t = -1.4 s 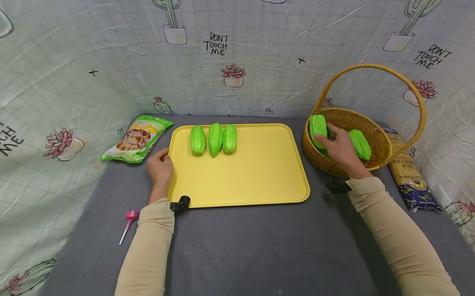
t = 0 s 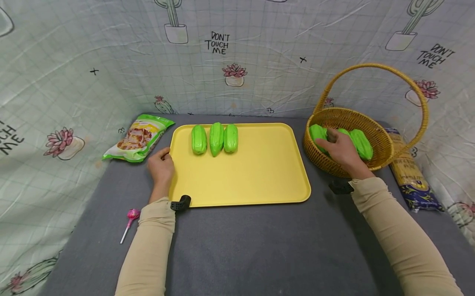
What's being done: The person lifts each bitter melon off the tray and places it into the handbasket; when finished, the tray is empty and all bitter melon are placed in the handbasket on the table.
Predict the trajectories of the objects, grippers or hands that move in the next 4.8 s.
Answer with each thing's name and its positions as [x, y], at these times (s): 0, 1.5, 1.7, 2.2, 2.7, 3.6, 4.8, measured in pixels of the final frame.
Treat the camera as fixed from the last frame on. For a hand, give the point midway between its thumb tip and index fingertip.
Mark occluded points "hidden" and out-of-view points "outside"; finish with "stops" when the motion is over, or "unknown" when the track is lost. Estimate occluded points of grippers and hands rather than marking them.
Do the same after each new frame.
right hand: [322, 132] [297, 122] [290, 123] [268, 123] [247, 127] [225, 137] [229, 136]

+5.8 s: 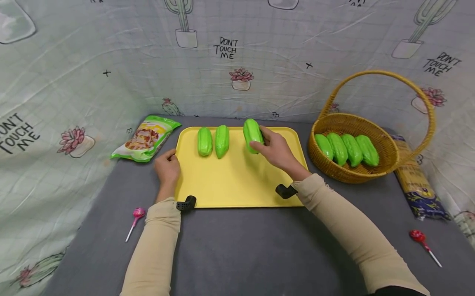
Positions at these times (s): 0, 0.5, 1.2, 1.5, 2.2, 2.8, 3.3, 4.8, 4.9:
green bitter melon: [253, 136] [282, 125] [335, 125] [352, 127] [363, 136] stops
right hand: [252, 133] [284, 122] [336, 123] [354, 124] [365, 132] [367, 133] [371, 130] [288, 119] [281, 120]

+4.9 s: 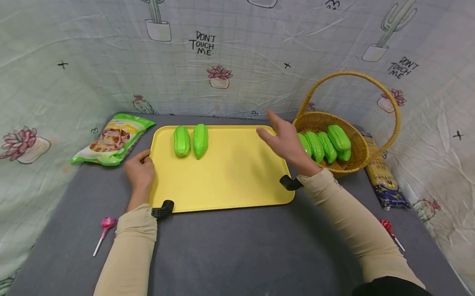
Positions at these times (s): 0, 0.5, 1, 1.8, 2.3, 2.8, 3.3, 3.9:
right hand: [261, 119] [229, 124] [212, 130] [201, 136] [198, 138] [196, 141] [197, 141] [198, 137]

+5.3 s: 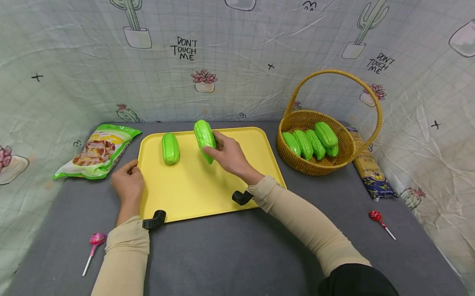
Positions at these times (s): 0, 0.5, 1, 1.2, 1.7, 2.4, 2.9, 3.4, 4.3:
green bitter melon: [206, 141] [213, 138] [227, 136] [235, 136] [256, 132] [296, 126] [312, 131] [314, 136] [315, 138]
right hand: [204, 138] [212, 135] [228, 134] [236, 134] [258, 129] [299, 124] [314, 129] [315, 134] [319, 132]

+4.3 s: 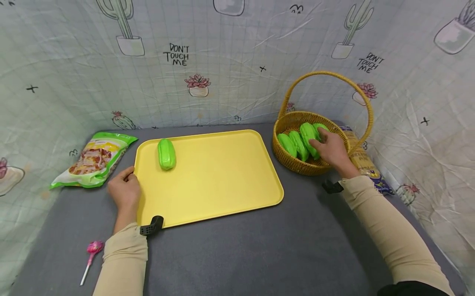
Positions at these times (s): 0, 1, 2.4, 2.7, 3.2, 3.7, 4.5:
right hand: [312, 132] [254, 127] [172, 146] [165, 151] [161, 157] stops

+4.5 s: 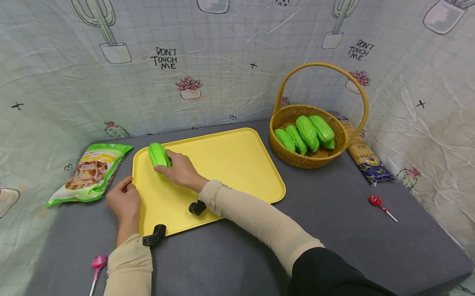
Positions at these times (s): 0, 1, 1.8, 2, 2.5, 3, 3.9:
green bitter melon: [160, 158] [162, 155] [186, 151] [197, 149] [226, 139] [257, 131] [290, 132]
right hand: [156, 161] [160, 156] [186, 152] [197, 150] [228, 141] [259, 133] [291, 131]

